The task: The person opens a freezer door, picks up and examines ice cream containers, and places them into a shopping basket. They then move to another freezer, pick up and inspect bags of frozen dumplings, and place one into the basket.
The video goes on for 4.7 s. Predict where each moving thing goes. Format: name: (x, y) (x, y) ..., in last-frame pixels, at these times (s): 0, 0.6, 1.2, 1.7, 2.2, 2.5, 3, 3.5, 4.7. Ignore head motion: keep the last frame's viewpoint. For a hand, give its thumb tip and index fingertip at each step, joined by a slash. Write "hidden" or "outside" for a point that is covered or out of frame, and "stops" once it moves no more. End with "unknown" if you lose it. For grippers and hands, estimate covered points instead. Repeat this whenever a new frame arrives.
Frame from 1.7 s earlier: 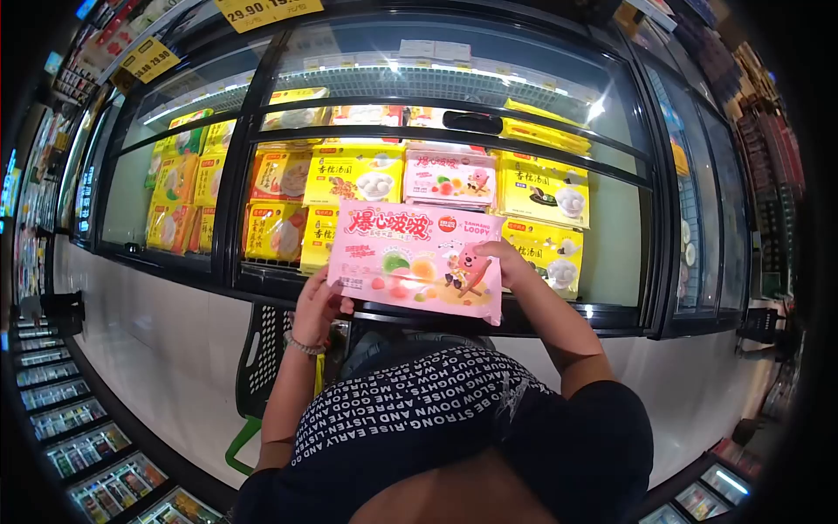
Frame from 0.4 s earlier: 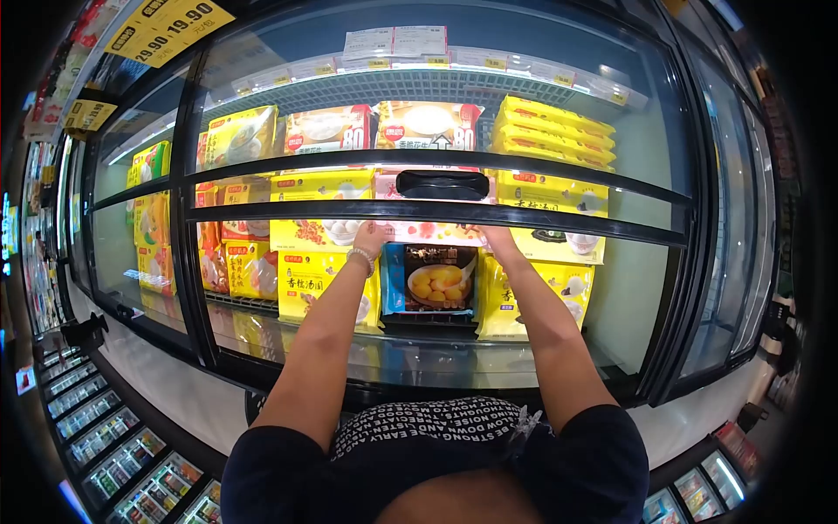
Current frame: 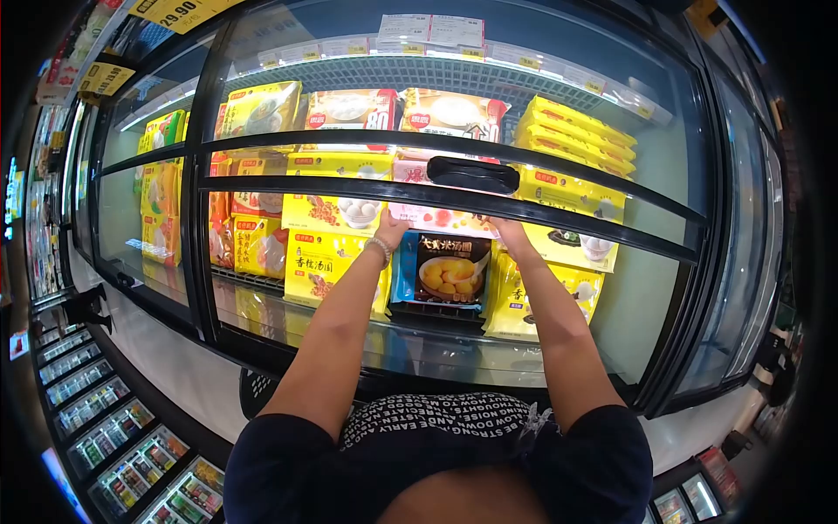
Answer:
sliding glass freezer lid with black handle: (458, 111) (455, 110) (463, 103) (441, 136) (407, 222) (403, 225) (425, 198) (429, 182) (429, 182)
black wheeled shopping basket with green handle: (262, 393) (262, 393) (262, 393) (262, 393) (262, 393) (262, 393) (299, 383) (323, 361) (312, 419)
yellow and green dumpling bag: hidden hidden (296, 379) (296, 379) (296, 379) (296, 379) (307, 368) (321, 354) (330, 394)
left hand: (408, 222)/(393, 210) (368, 297)/(366, 289) (353, 317)/(335, 296) (358, 284)/(345, 254) (392, 365)/(371, 342) (394, 400)/(379, 378) (274, 456)/(272, 455) (279, 441)/(285, 445) (336, 467)/(319, 462)
right hand: (486, 216)/(486, 211) (492, 195)/(489, 175) (487, 190)/(485, 169) (480, 240)/(477, 222) (462, 354)/(458, 342) (456, 368)/(459, 355) (427, 351)/(439, 343) (444, 376)/(434, 361) (347, 456)/(339, 448)

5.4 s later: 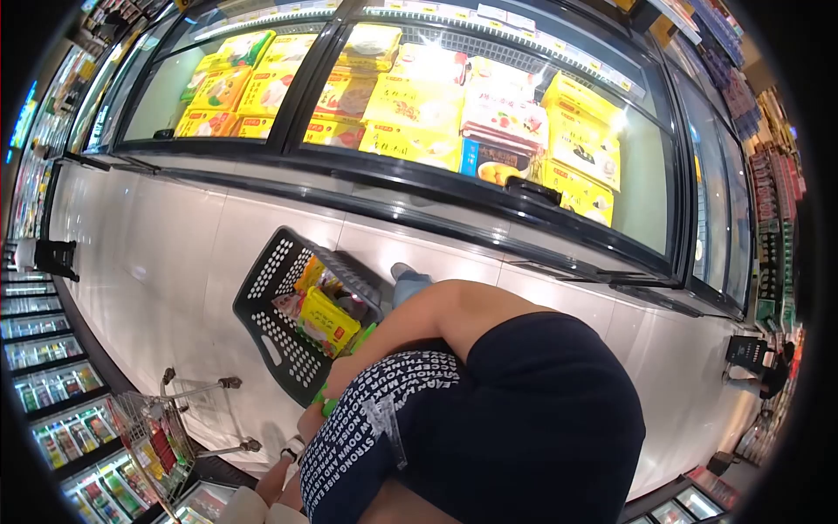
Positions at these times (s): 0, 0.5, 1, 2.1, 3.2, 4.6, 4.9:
black wheeled shopping basket with green handle: (312, 312) (287, 311) (275, 320) (226, 263) (212, 275) (293, 275) (287, 270)
yellow and green dumpling bag: (327, 321) (308, 316) (295, 323) (247, 275) (234, 283) (295, 290) (281, 285)
left hand: (335, 408)/(325, 411) (330, 378)/(323, 385) (305, 386)/(299, 390) (222, 305)/(216, 310) (181, 356)/(182, 340) (129, 300)/(133, 294) (118, 268)/(122, 260)
right hand: (344, 397)/(340, 392) (339, 361)/(335, 358) (319, 374)/(312, 366) (226, 290)/(226, 289) (185, 337)/(182, 332) (217, 386)/(221, 372) (171, 314)/(182, 308)

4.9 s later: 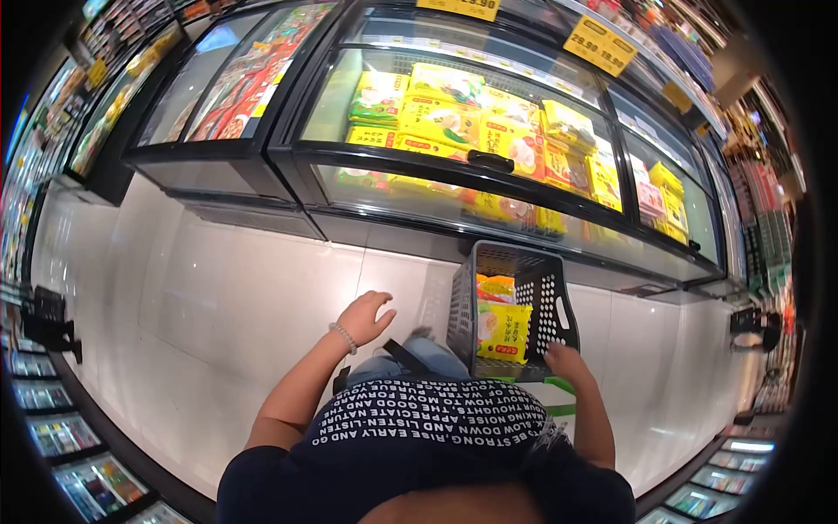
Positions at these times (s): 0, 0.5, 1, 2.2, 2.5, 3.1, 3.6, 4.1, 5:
sliding glass freezer lid with black handle: (471, 124) (471, 124) (462, 136) (479, 62) stops
yellow and green dumpling bag: (501, 330) (501, 330) (501, 330) (501, 330) (501, 330) (501, 330) (494, 333) (481, 329) (559, 320)
left hand: (393, 313)/(387, 300) (407, 186)/(396, 165) (424, 162)/(406, 137) (439, 109)/(432, 102) (410, 152)/(408, 149) (410, 156)/(405, 152) (507, 294)/(512, 290) (485, 282)/(483, 280) (474, 230)/(477, 226)
right hand: (546, 357)/(550, 347) (485, 209)/(495, 190) (467, 182)/(485, 166) (481, 139)/(484, 137) (510, 213)/(514, 214) (491, 320)/(490, 322) (528, 321)/(532, 324) (506, 332)/(522, 329) (587, 303)/(604, 294)

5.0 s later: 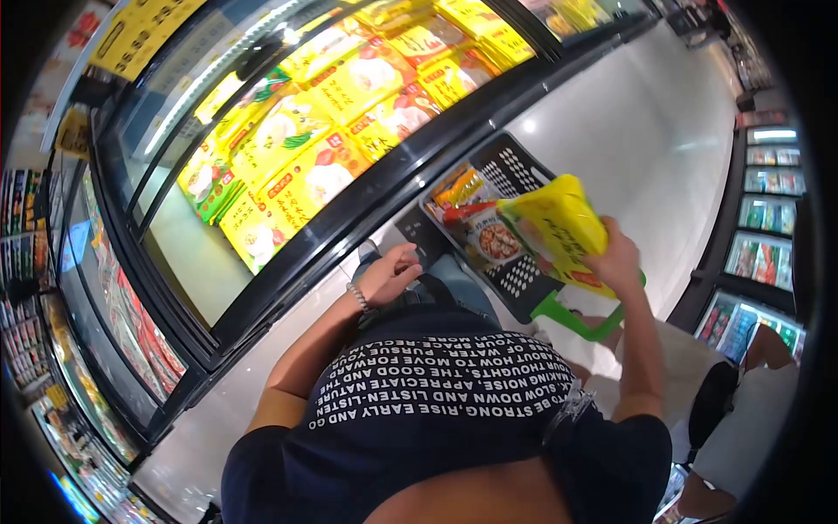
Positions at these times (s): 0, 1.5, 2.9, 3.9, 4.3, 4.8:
yellow and green dumpling bag: (560, 236) (263, 231) (276, 162) (225, 244) (223, 240) (248, 241)
left hand: (416, 270)/(413, 249) (220, 245)/(217, 240) (202, 244)/(201, 237) (204, 273)/(208, 266) (210, 265)/(213, 265) (245, 271)/(251, 268)
right hand: (590, 257)/(601, 221) (266, 229)/(277, 227) (295, 135)/(288, 107) (321, 202)/(324, 191) stops

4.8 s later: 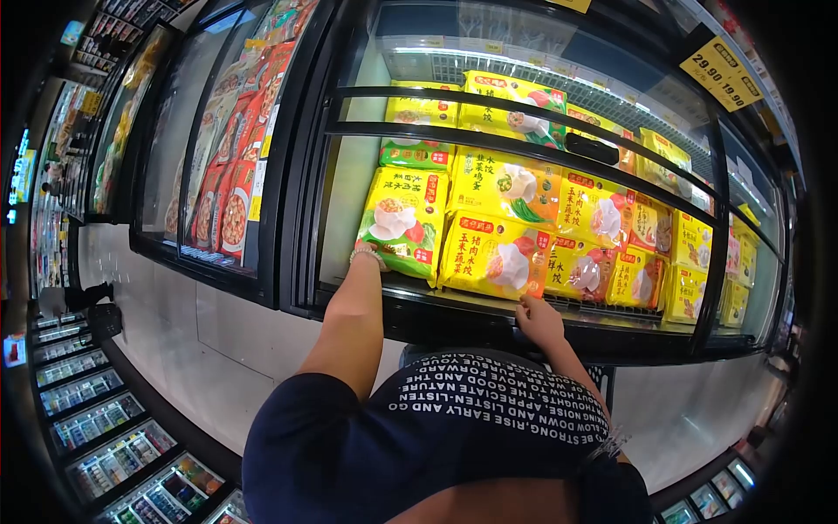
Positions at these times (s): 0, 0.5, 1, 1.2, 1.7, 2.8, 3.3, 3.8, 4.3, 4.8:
black wheeled shopping basket with green handle: (593, 383) (593, 383) (593, 383) (593, 383) (593, 383) (593, 383) (593, 383) (564, 444) (556, 443) (544, 445)
sliding glass freezer lid with black handle: (537, 85) (537, 85) (537, 85) (537, 85) (568, 92) (535, 222) (549, 205) (553, 177) stops
left hand: (376, 243)/(381, 243) (403, 228)/(389, 222) (420, 251)/(416, 224) (428, 236)/(427, 226) (479, 156)/(469, 123) (451, 337)/(439, 325) (451, 352)/(443, 325) (459, 344)/(446, 322) (451, 353)/(450, 326) (450, 362)/(452, 332)
right hand: (519, 309)/(524, 302) (519, 309)/(524, 304) (520, 307)/(524, 304) (528, 287)/(530, 278) (588, 170)/(596, 139) (561, 332)/(567, 334) (547, 366)/(564, 349) (581, 508)/(591, 512) (569, 498)/(569, 499) (552, 507)/(552, 509)

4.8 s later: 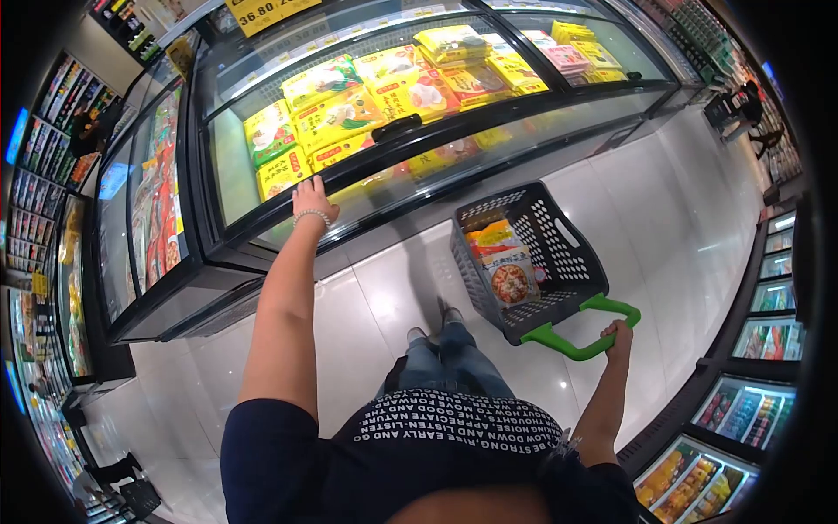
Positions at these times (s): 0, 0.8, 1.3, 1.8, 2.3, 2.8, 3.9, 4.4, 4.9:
black wheeled shopping basket with green handle: (528, 265) (507, 280) (482, 289) (440, 308) (361, 338) (302, 358) (199, 365) (179, 382) (165, 389)
left hand: (335, 207)/(315, 177) (616, 332)/(609, 309) (622, 285)/(610, 278) (583, 298)/(567, 284) (468, 347)/(450, 341) (347, 375)/(336, 376) (183, 377)/(186, 383) (150, 382)/(156, 386) (138, 392)/(140, 395)
right hand: (614, 320)/(616, 322) (625, 267)/(624, 262) (594, 242)/(596, 242) (540, 250)/(540, 246) (418, 297)/(425, 287) (309, 331)/(286, 291) (165, 368)/(178, 355) (139, 376)/(148, 364) (128, 384)/(135, 375)

